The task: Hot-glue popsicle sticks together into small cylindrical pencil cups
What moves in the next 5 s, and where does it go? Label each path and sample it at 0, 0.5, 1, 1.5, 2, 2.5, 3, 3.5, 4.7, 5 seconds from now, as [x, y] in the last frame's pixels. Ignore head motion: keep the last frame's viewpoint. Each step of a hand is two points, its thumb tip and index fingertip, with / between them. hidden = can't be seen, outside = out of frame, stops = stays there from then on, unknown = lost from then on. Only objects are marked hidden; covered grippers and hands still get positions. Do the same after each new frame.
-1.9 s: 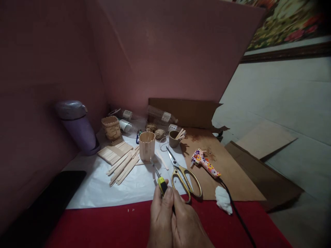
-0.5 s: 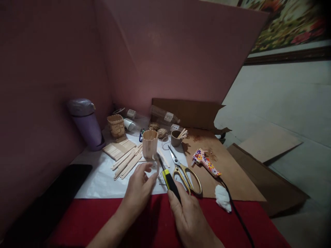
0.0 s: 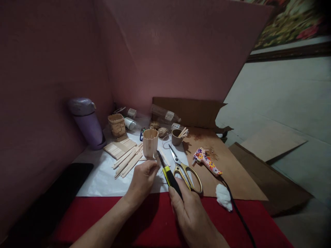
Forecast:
yellow and black utility knife: [171, 179] [170, 182] [172, 181] [171, 183] [172, 181] [173, 179] [171, 182] [172, 181] [179, 187] [182, 189]
wooden popsicle stick: [157, 161] [157, 163] [157, 161] [157, 162] [157, 162] [157, 159] [157, 163] [158, 162] [161, 167] [162, 167]
left hand: [157, 167]/[160, 172] [157, 169]/[158, 178] [156, 168]/[158, 177] [155, 169]/[157, 177] [157, 169]/[157, 178] [156, 168]/[154, 177] [155, 169]/[152, 179] [156, 170]/[154, 179] [166, 173]/[163, 184] [167, 173]/[165, 184]
right hand: [170, 187]/[163, 185] [172, 188]/[164, 188] [173, 189]/[165, 187] [172, 187]/[164, 187] [173, 189]/[165, 186] [172, 188]/[164, 184] [172, 189]/[165, 186] [174, 188]/[166, 187] [178, 180]/[168, 186] [182, 178]/[167, 181]

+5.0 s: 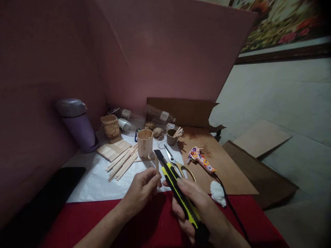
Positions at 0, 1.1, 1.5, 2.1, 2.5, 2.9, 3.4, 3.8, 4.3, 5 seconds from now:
yellow and black utility knife: [177, 188] [179, 173] [172, 173] [172, 179] [170, 180] [168, 183] [168, 180] [191, 169] [193, 133] [190, 139]
wooden popsicle stick: [157, 167] [155, 172] [156, 170] [156, 177] [156, 179] [153, 182] [156, 179] [151, 176] [150, 176] [149, 174]
left hand: [162, 173]/[160, 184] [158, 171]/[160, 177] [162, 176]/[163, 182] [156, 168]/[159, 172] [157, 168]/[158, 174] [150, 161]/[152, 171] [159, 170]/[157, 179] [155, 165]/[151, 174] [156, 165]/[151, 176] [152, 163]/[149, 172]
right hand: [177, 177]/[163, 181] [167, 178]/[170, 178] [157, 180]/[163, 180] [158, 191]/[163, 187] [158, 194]/[162, 187] [156, 196]/[159, 192] [157, 189]/[160, 189] [195, 160]/[184, 169] [193, 138]/[194, 134] [192, 143]/[191, 146]

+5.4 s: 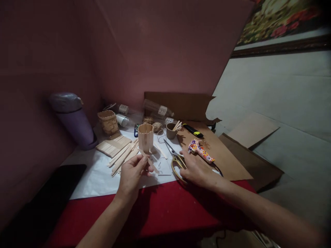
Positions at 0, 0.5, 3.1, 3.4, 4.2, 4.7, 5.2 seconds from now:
gold-handled scissors: [178, 159] [186, 185] [168, 188] [167, 188] [168, 187] [169, 185] [172, 184]
wooden popsicle stick: [151, 164] [149, 162] [145, 161] [144, 161] [144, 160] [144, 159] [145, 157]
left hand: [151, 155]/[150, 159] [149, 155]/[145, 160] [142, 154]/[138, 159] [142, 155]/[138, 159] [144, 154]/[140, 159] [143, 153]/[140, 158] [146, 152]/[143, 159]
right hand: [183, 169]/[178, 158] [196, 192]/[182, 189] [169, 202]/[164, 193] [168, 203]/[164, 192] [168, 216]/[165, 196] [163, 211]/[165, 198] [172, 208]/[166, 197]

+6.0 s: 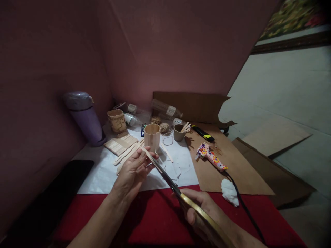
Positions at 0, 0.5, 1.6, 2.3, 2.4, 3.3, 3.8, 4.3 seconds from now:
gold-handled scissors: [180, 195] [179, 195] [180, 198] [180, 194] [180, 194] [175, 201] [175, 200] [175, 198]
wooden popsicle stick: [152, 159] [152, 161] [153, 165] [157, 163] stops
left hand: [149, 151]/[149, 149] [142, 146]/[145, 148] [147, 154]/[145, 158] [151, 153]/[147, 160] [153, 155]/[149, 162] [153, 157]/[147, 162] [155, 158]/[148, 164] [155, 158]/[147, 165]
right hand: [182, 211]/[176, 209] [185, 216]/[175, 211] [189, 215]/[177, 212] [180, 210]/[179, 207] [180, 211]/[180, 208] [163, 231]/[171, 215] [167, 224]/[168, 208] [162, 231]/[169, 208]

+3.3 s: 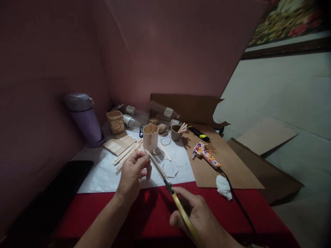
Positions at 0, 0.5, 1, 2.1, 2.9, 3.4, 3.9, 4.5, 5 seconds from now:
gold-handled scissors: [173, 195] [173, 195] [173, 192] [173, 191] [179, 190] [176, 190] [172, 188] stops
left hand: [152, 155]/[146, 159] [154, 156]/[148, 162] [154, 155]/[146, 162] [156, 156]/[149, 162] [155, 156]/[148, 162] [157, 159]/[149, 167] [157, 160]/[150, 167] stops
right hand: [162, 221]/[170, 209] [166, 217]/[167, 203] [161, 221]/[168, 203] [168, 211]/[166, 199] [186, 203]/[172, 202] [183, 203]/[170, 205] [174, 207]/[168, 204] [164, 203]/[165, 203] [164, 201]/[166, 202]

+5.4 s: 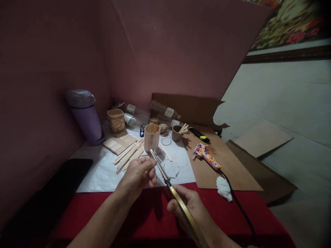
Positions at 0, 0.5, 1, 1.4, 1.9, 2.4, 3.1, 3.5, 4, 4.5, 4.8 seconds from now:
gold-handled scissors: [172, 189] [172, 188] [172, 187] [172, 187] [179, 182] [179, 184] [177, 184] [177, 183] [178, 183] [178, 186] [175, 187]
right hand: [167, 203]/[165, 200] [168, 201]/[167, 200] [168, 201]/[168, 200] [168, 201]/[167, 200] [175, 189]/[169, 184] [170, 189]/[168, 185] [168, 193]/[166, 187] [169, 193]/[166, 186] [171, 191]/[168, 186] [187, 194]/[173, 195] [184, 192]/[171, 196]

